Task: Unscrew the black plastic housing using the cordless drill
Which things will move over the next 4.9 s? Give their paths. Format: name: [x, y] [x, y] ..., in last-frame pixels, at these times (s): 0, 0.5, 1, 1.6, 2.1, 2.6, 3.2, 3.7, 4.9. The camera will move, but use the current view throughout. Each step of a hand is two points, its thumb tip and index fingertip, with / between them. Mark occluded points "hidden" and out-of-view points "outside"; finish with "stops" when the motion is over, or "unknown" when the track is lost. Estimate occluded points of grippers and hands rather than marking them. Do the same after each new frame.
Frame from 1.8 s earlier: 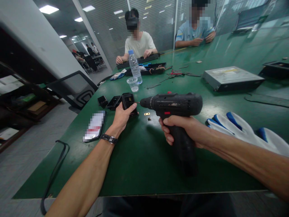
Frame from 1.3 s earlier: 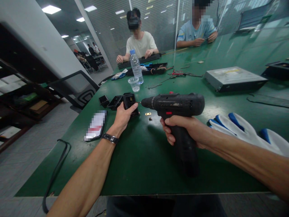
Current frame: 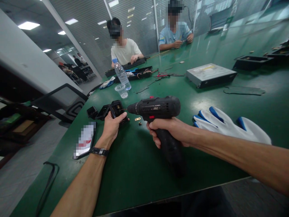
black cordless drill: [161, 117] [160, 117] [161, 117] [161, 117] [160, 117] [155, 114] [178, 119] [170, 137] [175, 139]
right hand: [149, 129]/[153, 132] [149, 129]/[151, 131] [149, 129]/[152, 132] [149, 128]/[149, 130] [149, 127]/[148, 130] [151, 118]/[147, 123] [168, 130]/[169, 128] [183, 142]/[176, 134] outside

